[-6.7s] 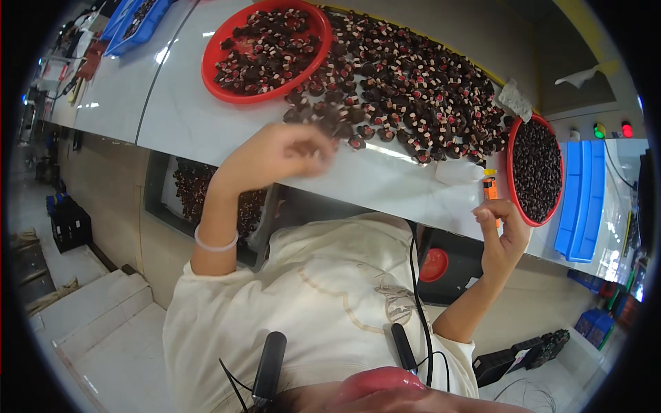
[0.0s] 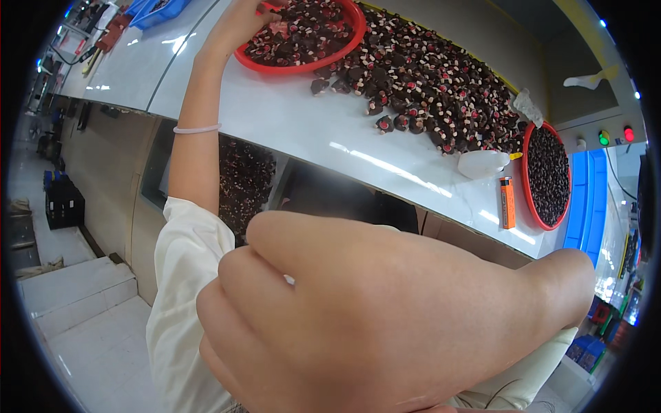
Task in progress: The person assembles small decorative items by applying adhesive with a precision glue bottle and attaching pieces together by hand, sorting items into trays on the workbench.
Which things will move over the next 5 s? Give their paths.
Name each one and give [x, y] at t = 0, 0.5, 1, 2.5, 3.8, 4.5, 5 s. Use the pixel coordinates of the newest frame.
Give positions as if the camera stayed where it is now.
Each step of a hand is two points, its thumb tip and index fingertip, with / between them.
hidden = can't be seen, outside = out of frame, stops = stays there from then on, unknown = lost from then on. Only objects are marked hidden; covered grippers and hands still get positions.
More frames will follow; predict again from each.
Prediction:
small dark brown figurine: hidden hidden [305, 46] [449, 255] [449, 254] [443, 258] [442, 258]
left hand: [277, 10]/[281, 1] [287, 14]/[293, 2] [299, 54]/[306, 30] [421, 261]/[433, 224] [418, 241]/[435, 232] stops

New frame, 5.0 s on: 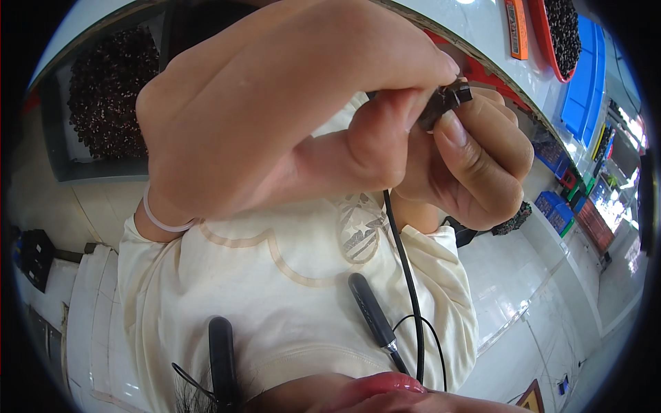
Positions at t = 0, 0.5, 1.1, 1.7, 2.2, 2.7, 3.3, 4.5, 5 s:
small dark brown figurine: [445, 102] [439, 99] [442, 96] [412, 78] [409, 78] [403, 77] [347, 57] [363, 42] [354, 50]
left hand: [373, 65]/[434, 43] [360, 51]/[427, 47] [356, 72]/[404, 53] [363, 57]/[402, 50] [336, 52]/[376, 31] [357, 48]/[389, 32] [326, 42]/[350, 13] [309, 39]/[344, 19] [321, 41]/[345, 31]
right hand: [383, 124]/[458, 129] [395, 104]/[461, 133] [388, 97]/[437, 122] [373, 90]/[410, 115] [366, 100]/[400, 109] [367, 96]/[401, 104] [347, 93]/[372, 90] [346, 91]/[398, 77] [337, 100]/[384, 88]

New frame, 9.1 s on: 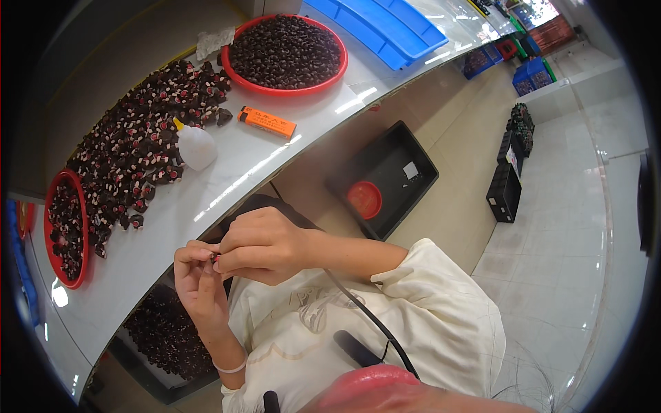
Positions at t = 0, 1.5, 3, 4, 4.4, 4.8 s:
small dark brown figurine: [215, 258] [240, 249] [257, 257] [256, 252] [255, 251] [251, 249]
left hand: [209, 262]/[207, 257] [227, 249]/[214, 237] [238, 266]/[231, 252] [241, 263]/[236, 246] [235, 257]/[234, 245] [227, 259]/[227, 246]
right hand: [228, 272]/[225, 266] [247, 256]/[232, 249] [247, 268]/[265, 259] [258, 271]/[268, 248] [257, 269]/[268, 248] [258, 251]/[260, 228]

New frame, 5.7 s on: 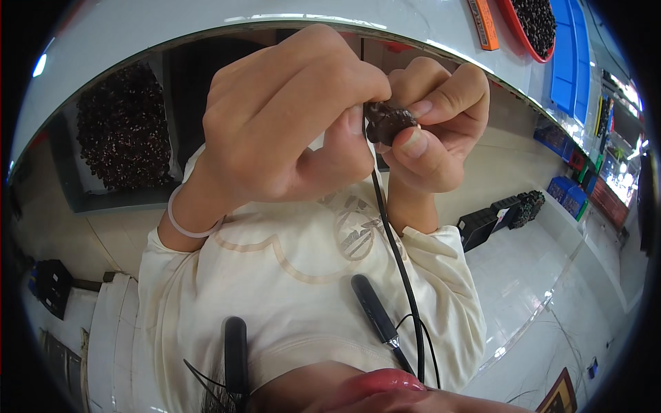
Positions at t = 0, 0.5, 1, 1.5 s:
left hand: [332, 97]/[363, 71] [329, 95]/[366, 71] [339, 100]/[371, 79] [352, 101]/[383, 81]
right hand: [394, 141]/[431, 112] [389, 138]/[430, 111] [400, 143]/[437, 111] [400, 129]/[433, 107]

